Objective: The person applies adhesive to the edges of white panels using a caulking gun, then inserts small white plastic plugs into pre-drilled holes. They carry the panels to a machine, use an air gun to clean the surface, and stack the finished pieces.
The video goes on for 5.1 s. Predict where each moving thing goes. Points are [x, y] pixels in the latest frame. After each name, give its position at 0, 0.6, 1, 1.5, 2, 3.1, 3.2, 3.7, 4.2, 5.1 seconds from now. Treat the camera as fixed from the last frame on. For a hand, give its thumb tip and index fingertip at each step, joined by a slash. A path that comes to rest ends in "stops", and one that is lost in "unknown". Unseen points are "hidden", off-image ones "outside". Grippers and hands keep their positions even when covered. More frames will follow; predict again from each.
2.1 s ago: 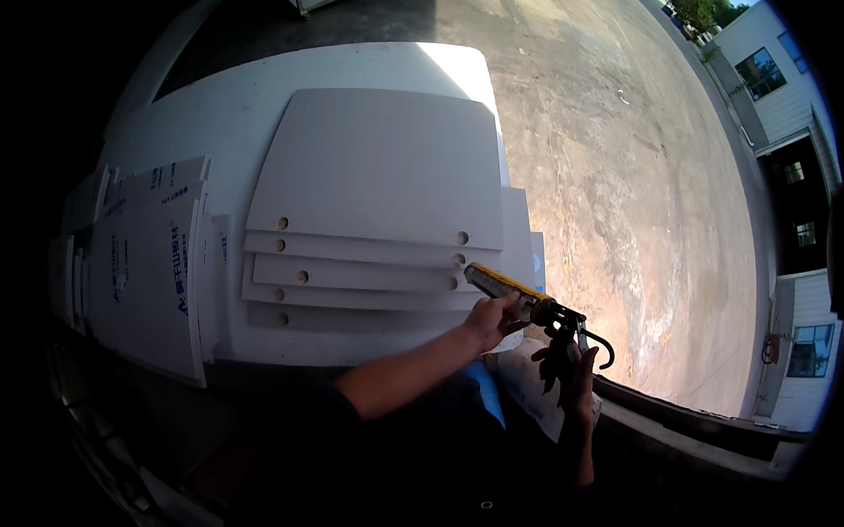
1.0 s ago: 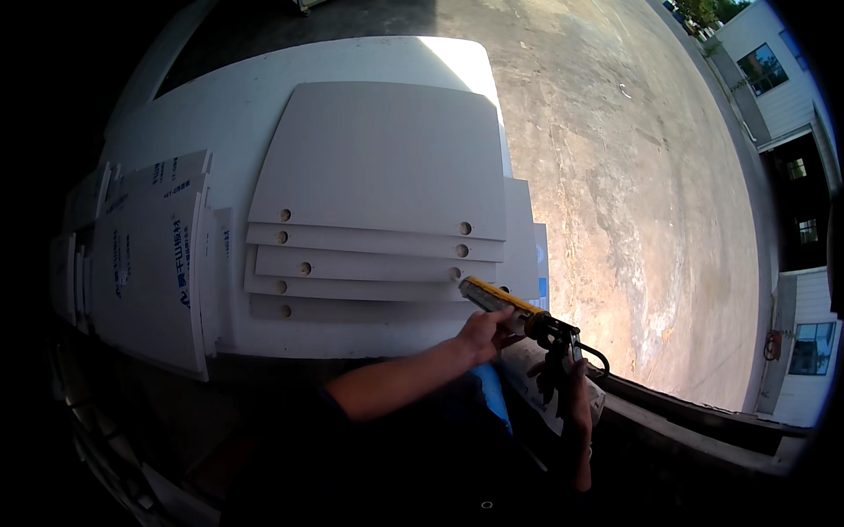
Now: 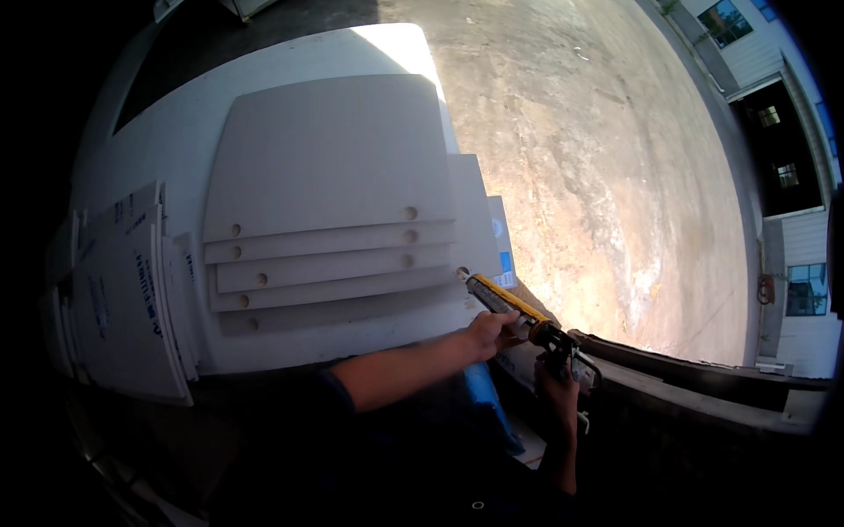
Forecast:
yellow caulking gun: [526, 318] [530, 316] [555, 335] [544, 329] [550, 322] outside outside outside outside outside
left hand: [518, 313]/[525, 314] [518, 307]/[525, 305] [545, 327]/[550, 326] [532, 321]/[536, 323] [524, 316]/[529, 323] outside outside outside outside outside
right hand: [541, 370]/[543, 362] [583, 349]/[552, 349] [563, 382]/[567, 373] [549, 372]/[552, 366] [591, 342]/[563, 346] outside outside outside outside outside

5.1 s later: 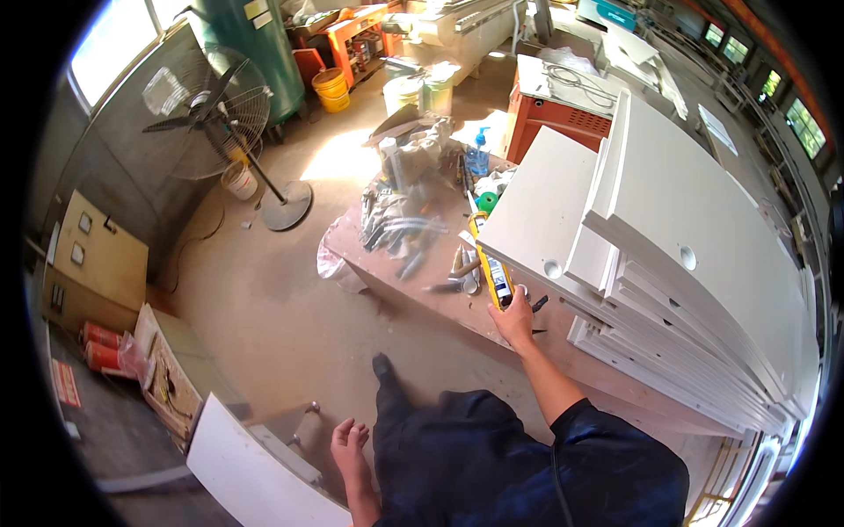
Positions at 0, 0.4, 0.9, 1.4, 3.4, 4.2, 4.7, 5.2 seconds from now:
yellow caulking gun: [497, 281] [520, 216] [509, 205] stops
handful of white plastic plugs: [508, 309] [508, 309] [508, 309] [508, 309] [400, 308] [392, 298] [403, 305] [393, 307]
left hand: [354, 430]/[351, 423] [295, 331]/[299, 328] [328, 288]/[331, 286] [355, 267]/[360, 266] [406, 284]/[420, 294] [402, 277]/[405, 285] [406, 282]/[414, 290] [406, 287]/[418, 295]
right hand: [491, 306]/[513, 290] [514, 293]/[533, 288] [528, 280]/[539, 279] [521, 301]/[528, 300] [444, 292]/[460, 276] [475, 304]/[479, 294] [445, 283]/[449, 276] [398, 292]/[404, 274]

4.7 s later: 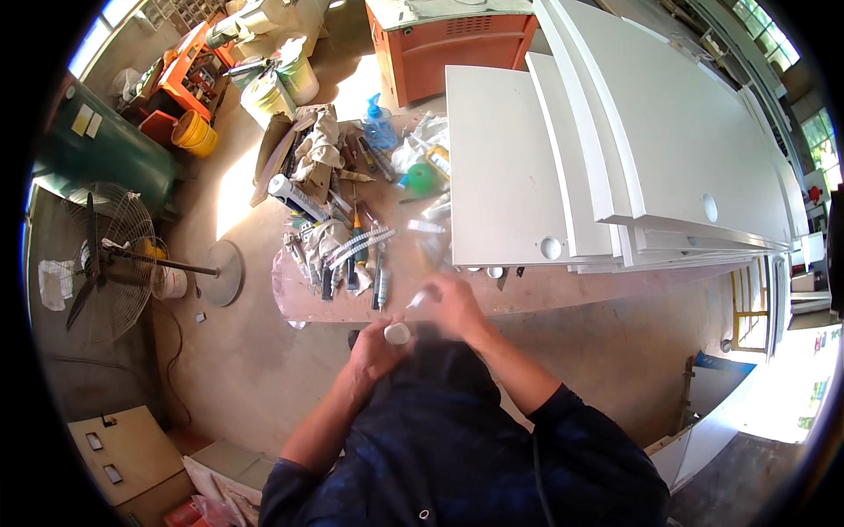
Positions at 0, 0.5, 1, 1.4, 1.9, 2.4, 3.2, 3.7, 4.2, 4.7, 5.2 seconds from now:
handful of white plastic plugs: [397, 333] [388, 341] [392, 342] [384, 346] [333, 371] [293, 402] [322, 430] [298, 408] [372, 422] [501, 425] [656, 384]
white plastic plug: hidden hidden hidden hidden hidden hidden hidden [270, 284] [325, 410] [577, 431] [677, 407]
left hand: [387, 317]/[400, 318] [390, 321]/[407, 321] [383, 319]/[399, 327] [368, 320]/[386, 327] [309, 348]/[325, 346] [257, 377]/[266, 380] [282, 398]/[291, 399] [269, 390]/[282, 391] [319, 373]/[332, 383] [518, 420]/[512, 430] [676, 386]/[667, 392]
right hand: [427, 297]/[426, 287] [392, 346]/[387, 326] [487, 276]/[495, 266] [442, 282]/[444, 265] [312, 362]/[293, 334] [278, 296]/[280, 290] [345, 286]/[343, 284] [265, 280]/[264, 279] [309, 423]/[309, 412] [586, 432]/[590, 422] [680, 396]/[679, 395]

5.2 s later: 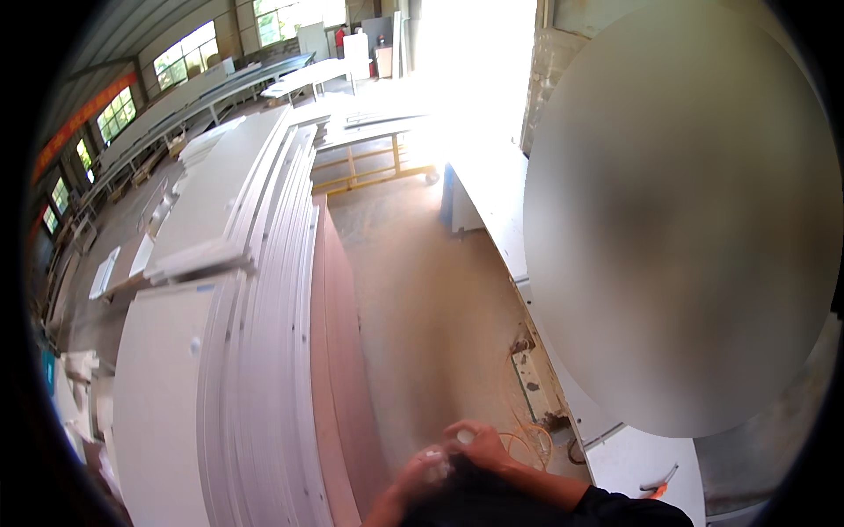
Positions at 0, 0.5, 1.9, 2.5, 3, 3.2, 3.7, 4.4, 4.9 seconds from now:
handful of white plastic plugs: [437, 465] [394, 301] [357, 118] [359, 106] [376, 104] [377, 102] [380, 96] [380, 103] [379, 106]
white plastic plug: [466, 436] hidden hidden [417, 102] hidden hidden hidden [416, 103] [416, 103]
left hand: [434, 455]/[444, 458] [388, 291]/[397, 300] [350, 116]/[356, 119] [352, 104]/[358, 107] [369, 102]/[375, 105] [370, 100]/[376, 103] [375, 95]/[381, 97] [378, 102]/[381, 103] [377, 105]/[380, 107]
right hand: [449, 442]/[450, 433] [398, 272]/[403, 274] [385, 115]/[385, 118] [418, 106]/[419, 106] [419, 112]/[418, 110] [417, 113]/[418, 111] [415, 108]/[416, 107] [411, 102]/[414, 102] [420, 116]/[420, 115]

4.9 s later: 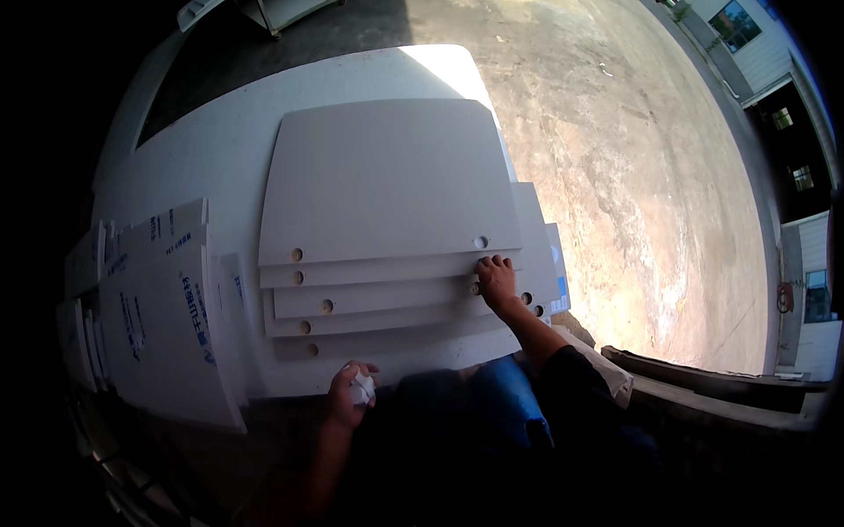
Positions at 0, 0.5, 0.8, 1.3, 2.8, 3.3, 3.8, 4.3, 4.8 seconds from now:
handful of white plastic plugs: [361, 387] [370, 389] [393, 384] [380, 388] [409, 385] [406, 390] [395, 388] [387, 392] [401, 390]
white plastic plug: hidden hidden [411, 365] [478, 289] stops
white plastic plug: hidden hidden hidden hidden [419, 367] [504, 308] [522, 298] stops
left hand: [351, 366]/[363, 375] [362, 369]/[374, 377] [386, 356]/[401, 361] [371, 360]/[385, 370] [401, 357]/[419, 370] [412, 365]/[417, 379] [392, 360]/[403, 377] [382, 366]/[396, 377] [401, 367]/[419, 360]
right hand: [483, 279]/[482, 272] [480, 281]/[480, 271] [396, 373]/[397, 358] [474, 296]/[476, 289] [415, 380]/[408, 360] [502, 308]/[505, 305] [524, 294]/[534, 295] [525, 298]/[549, 294] [418, 393]/[408, 367]

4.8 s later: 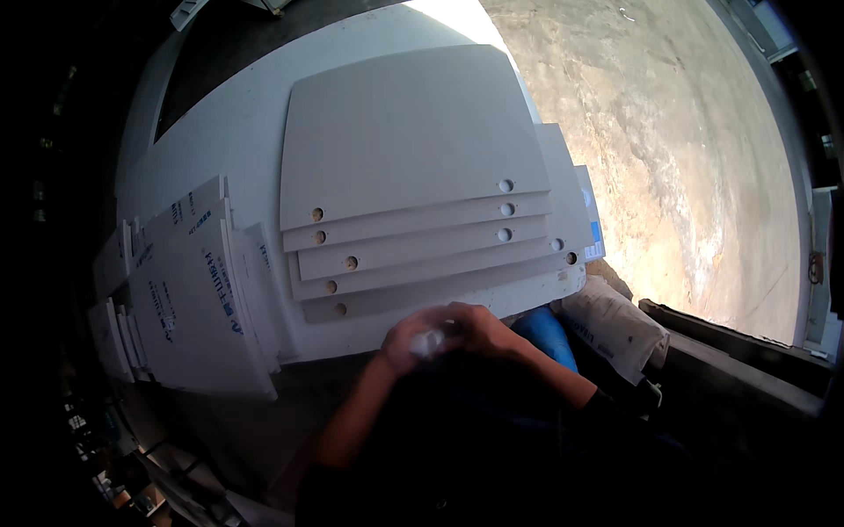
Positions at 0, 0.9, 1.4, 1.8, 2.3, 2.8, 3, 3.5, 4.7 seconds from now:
handful of white plastic plugs: [426, 344] [418, 341] [414, 345] [410, 346] [403, 352] [370, 367] [368, 365] [365, 363] [334, 367]
white plastic plug: [450, 328] [574, 270] [568, 260] [569, 260] [569, 259] [570, 256] [563, 261] stops
white plastic plug: hidden hidden hidden hidden hidden hidden hidden [377, 348] [350, 347]
left hand: [426, 320]/[445, 312] [414, 326]/[424, 323] [409, 330]/[420, 327] [403, 331]/[413, 327] [398, 338]/[408, 334] [366, 355]/[376, 351] [359, 354]/[369, 348] [353, 347]/[367, 341] [330, 367]/[344, 348]
right hand: [442, 347]/[431, 319] [573, 267]/[573, 270] [569, 259]/[577, 263] [570, 277]/[569, 259] [565, 272]/[567, 258] [558, 275]/[567, 259] [470, 290]/[478, 271] [371, 357]/[368, 347] [339, 357]/[347, 348]

